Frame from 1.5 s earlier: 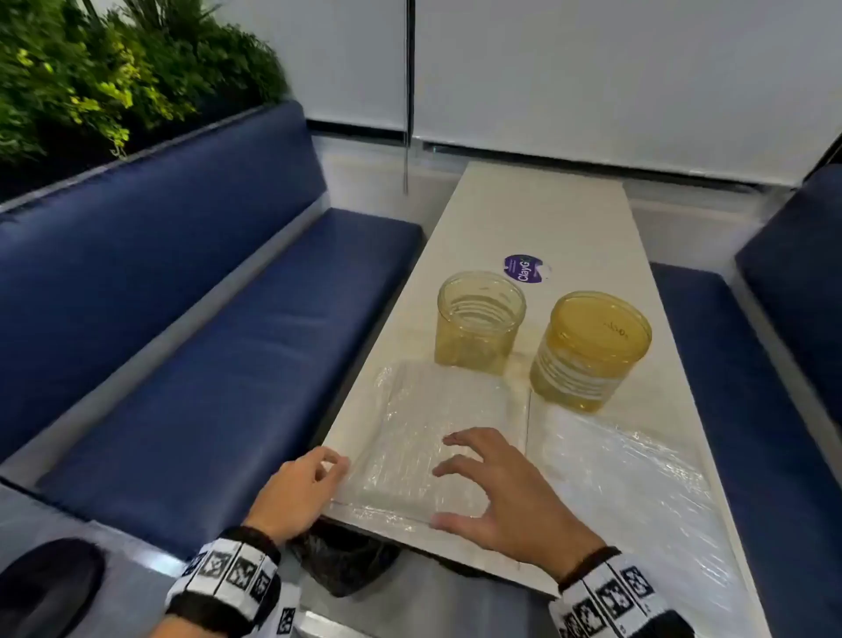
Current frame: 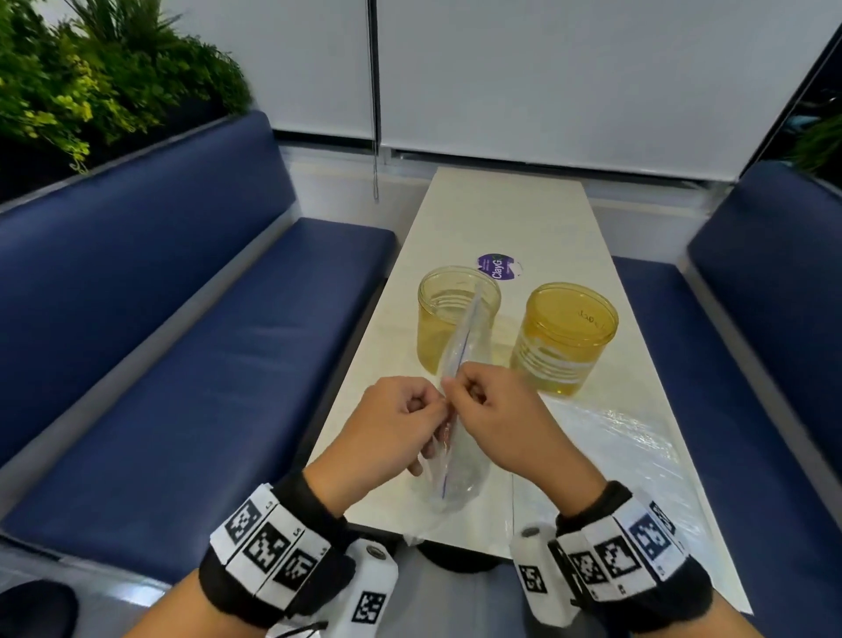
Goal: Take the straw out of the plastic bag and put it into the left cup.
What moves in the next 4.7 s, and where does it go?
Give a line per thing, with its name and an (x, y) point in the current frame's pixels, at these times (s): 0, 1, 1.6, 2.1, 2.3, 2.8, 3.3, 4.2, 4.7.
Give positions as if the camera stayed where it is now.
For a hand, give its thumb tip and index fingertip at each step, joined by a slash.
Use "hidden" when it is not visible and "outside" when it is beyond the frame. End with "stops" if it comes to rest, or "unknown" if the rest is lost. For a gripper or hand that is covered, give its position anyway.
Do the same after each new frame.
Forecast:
clear plastic zip bag: (457, 414) (464, 409) (464, 424) (455, 419) (458, 430) (451, 428) (442, 419) (453, 387) (459, 397)
bunch of clear wrapped straws: hidden hidden hidden (418, 364) (421, 347) (419, 318) (468, 198) (456, 281) (462, 303)
left hand: (443, 404)/(443, 431) (402, 364)/(402, 362) (421, 390)/(420, 327) (460, 393)/(419, 328) (470, 368)/(428, 335) (436, 356)/(426, 342) (440, 365)/(421, 343) (413, 355)/(417, 322) (432, 360)/(438, 319)
right hand: (443, 380)/(465, 416) (526, 349)/(543, 349) (426, 373)/(433, 347) (423, 343)/(426, 335) (409, 307)/(411, 305) (386, 324)/(423, 336) (468, 133)/(499, 146) (435, 260)/(471, 268) (462, 246)/(493, 260)

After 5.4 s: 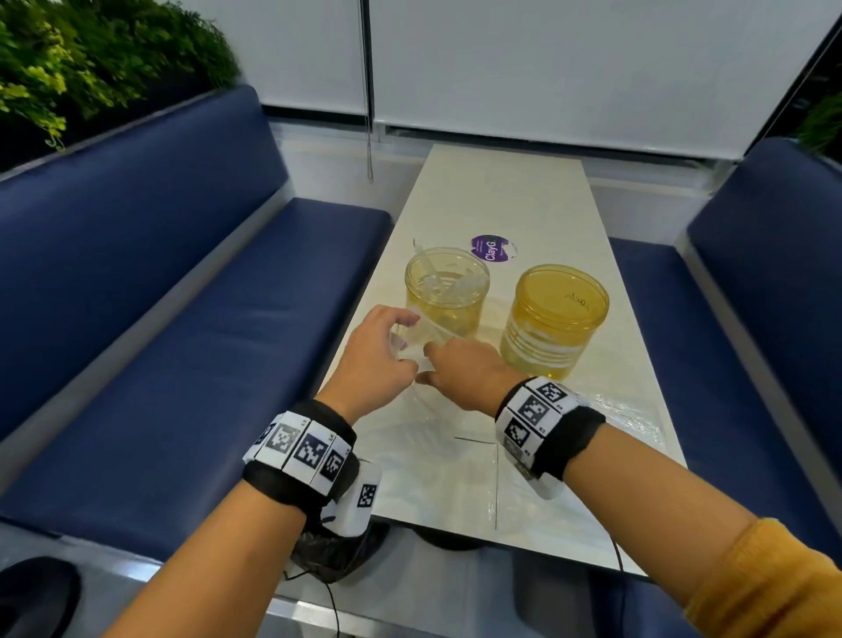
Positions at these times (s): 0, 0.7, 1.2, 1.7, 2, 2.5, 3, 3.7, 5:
clear plastic zip bag: (432, 414) (432, 419) (425, 407) (411, 394) (418, 376) (429, 378) (410, 406) (433, 418) (429, 399)
bunch of clear wrapped straws: hidden (429, 322) (407, 270) (464, 190) (448, 273) (463, 282) stops
bunch of clear wrapped straws: hidden hidden hidden hidden hidden hidden hidden (428, 352) (445, 198)
left hand: (412, 364)/(420, 319) (444, 334)/(416, 336) (437, 343)/(410, 323) (389, 351)/(402, 320) (382, 337)/(396, 307) (399, 333)/(410, 297) (399, 357)/(421, 314) (447, 387)/(436, 318) (446, 344)/(421, 314)
right hand: (414, 370)/(433, 354) (403, 291)/(437, 305) (386, 266)/(412, 289) (454, 149)/(469, 171) (425, 247)/(471, 270) (449, 235)/(464, 255) (405, 377)/(429, 363) (431, 357)/(455, 355) (433, 136)/(451, 166)

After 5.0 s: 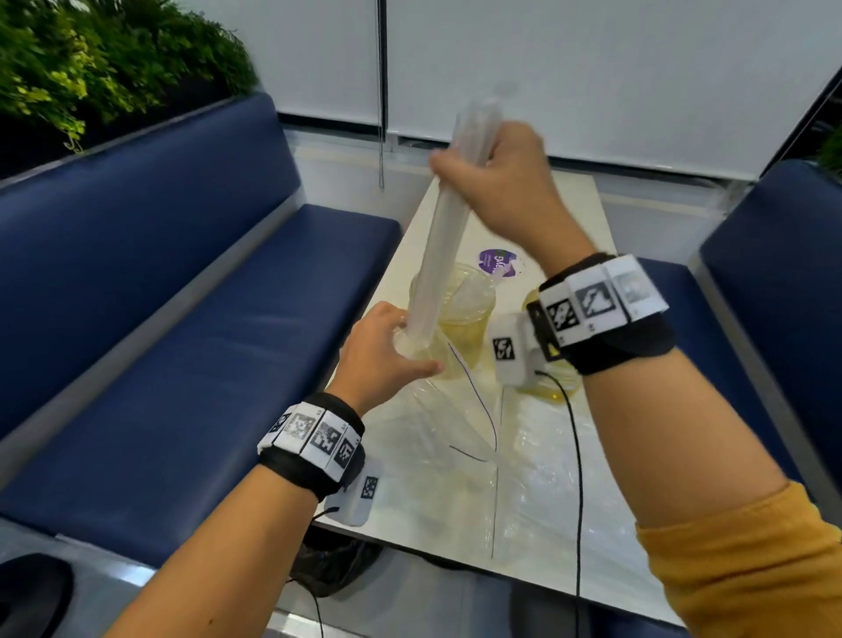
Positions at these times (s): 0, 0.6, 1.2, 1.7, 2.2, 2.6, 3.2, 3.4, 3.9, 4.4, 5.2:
clear plastic zip bag: (428, 421) (420, 395) (426, 397) (426, 413) (420, 406) (416, 398) (413, 396) (416, 394) (417, 386) (416, 398) (427, 410)
bunch of clear wrapped straws: (447, 226) (450, 279) (462, 295) (462, 295) hidden hidden hidden hidden hidden hidden hidden
pair of clear wrapped straws: hidden (473, 392) (473, 392) (450, 385) (458, 316) (501, 129) (471, 238) (450, 251) (449, 247) hidden hidden
left hand: (447, 364)/(423, 332) (406, 349)/(412, 312) (414, 350)/(421, 314) (424, 355)/(434, 319) (412, 357)/(421, 319) (402, 349)/(409, 311) (405, 348)/(411, 310) (409, 345)/(415, 307) (402, 343)/(410, 303) (410, 355)/(419, 304) (440, 390)/(434, 322)
right hand: (441, 156)/(459, 185) (435, 251)/(467, 263) (434, 266)/(428, 254) (446, 398)/(449, 375) (459, 293)/(455, 289) (538, 49)/(528, 47) (491, 175)/(479, 165) (448, 208)/(445, 202) (457, 203)/(456, 190) (417, 371)/(424, 379) (420, 361)/(445, 371)

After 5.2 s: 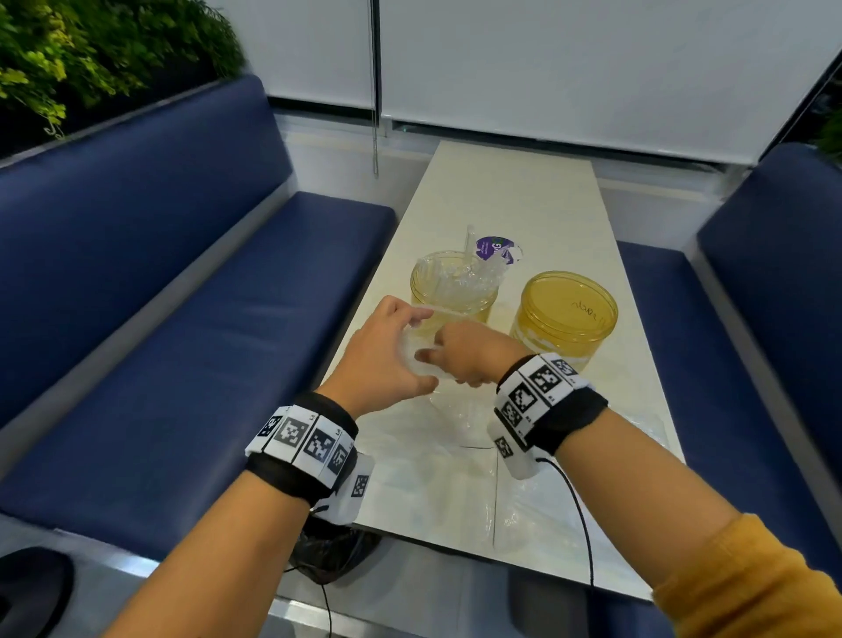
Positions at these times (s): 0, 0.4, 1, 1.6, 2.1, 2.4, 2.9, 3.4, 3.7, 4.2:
clear plastic zip bag: (428, 401) (433, 394) (420, 392) (403, 368) (408, 363) (423, 363) (403, 386) (414, 394) stops
bunch of clear wrapped straws: (418, 353) (440, 328) (419, 251) (453, 246) (451, 272) (451, 272) (451, 272) (451, 272) hidden hidden
bunch of clear wrapped straws: hidden hidden hidden hidden hidden hidden hidden (422, 357) (429, 334) (422, 288)
left hand: (440, 380)/(434, 312) (453, 336)/(433, 325) (459, 328)/(426, 307) (396, 308)/(407, 280) (391, 314)/(411, 280) (398, 327)/(416, 278) (410, 342)/(415, 284) (438, 368)/(424, 308) (464, 372)/(430, 318) (441, 306)/(419, 310)
right hand: (419, 352)/(445, 361) (411, 277)/(446, 306) (396, 253)/(417, 268) (440, 211)/(459, 226) (435, 202)/(436, 191) (438, 223)/(452, 249) (402, 408)/(413, 361) (422, 386)/(428, 372) (436, 340)/(447, 321) (377, 297)/(406, 279)

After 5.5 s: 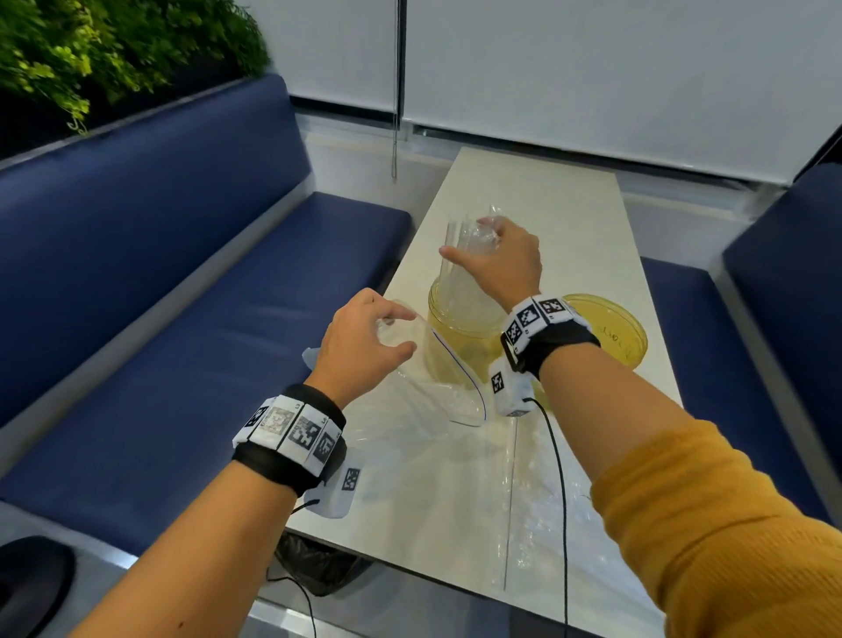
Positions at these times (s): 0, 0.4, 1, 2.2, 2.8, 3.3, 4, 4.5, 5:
clear plastic zip bag: (410, 388) (416, 380) (432, 377) (428, 425) (435, 405) (422, 385) (416, 371) (423, 368) (426, 375)
bunch of clear wrapped straws: hidden hidden hidden (433, 373) (448, 314) (504, 182) (475, 271) (465, 294) hidden
left hand: (418, 337)/(416, 313) (418, 329)/(421, 305) (412, 354)/(436, 304) (453, 401)/(449, 330) (462, 328)/(436, 340) (427, 351)/(426, 316) (416, 337)/(421, 303) (402, 335)/(423, 300) (403, 349)/(425, 296)
right hand: (442, 243)/(478, 232) (443, 227)/(440, 208) (469, 236)/(473, 233) (438, 379)/(464, 391) (421, 252)/(439, 278) (512, 89)/(523, 138) (451, 234)/(476, 235) (453, 255)/(449, 244) (451, 252)/(461, 275)

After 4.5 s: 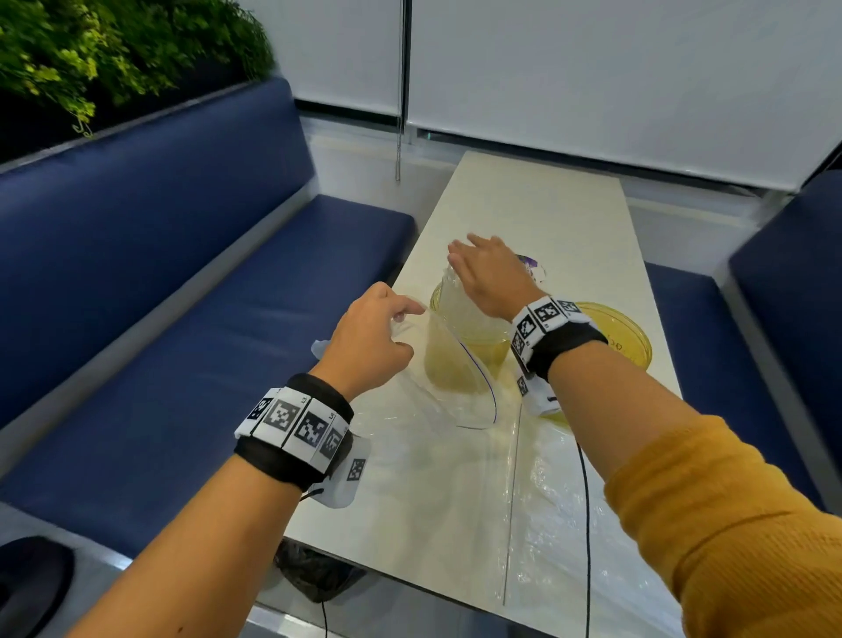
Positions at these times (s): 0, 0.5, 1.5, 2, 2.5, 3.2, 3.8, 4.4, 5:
clear plastic zip bag: (424, 376) (426, 383) (418, 421) (394, 412) (407, 413) (399, 407) (394, 408) (399, 405) (416, 393)
bunch of clear wrapped straws: hidden hidden (428, 373) (436, 354) (423, 306) (488, 232) (473, 281) (466, 297) hidden
left hand: (403, 343)/(424, 307) (404, 357)/(426, 303) (453, 413)/(441, 334) (449, 365)/(430, 355) (445, 326)/(436, 324) (442, 361)/(431, 336) (432, 352)/(422, 332) (425, 351)/(429, 330) (409, 367)/(433, 311)
right hand: (455, 261)/(452, 251) (453, 259)/(463, 282) (425, 378)/(455, 384) (421, 299)/(443, 325) (382, 306)/(417, 312) (480, 157)/(505, 183) (448, 238)/(483, 208) (457, 233)/(458, 248) (411, 375)/(422, 379)

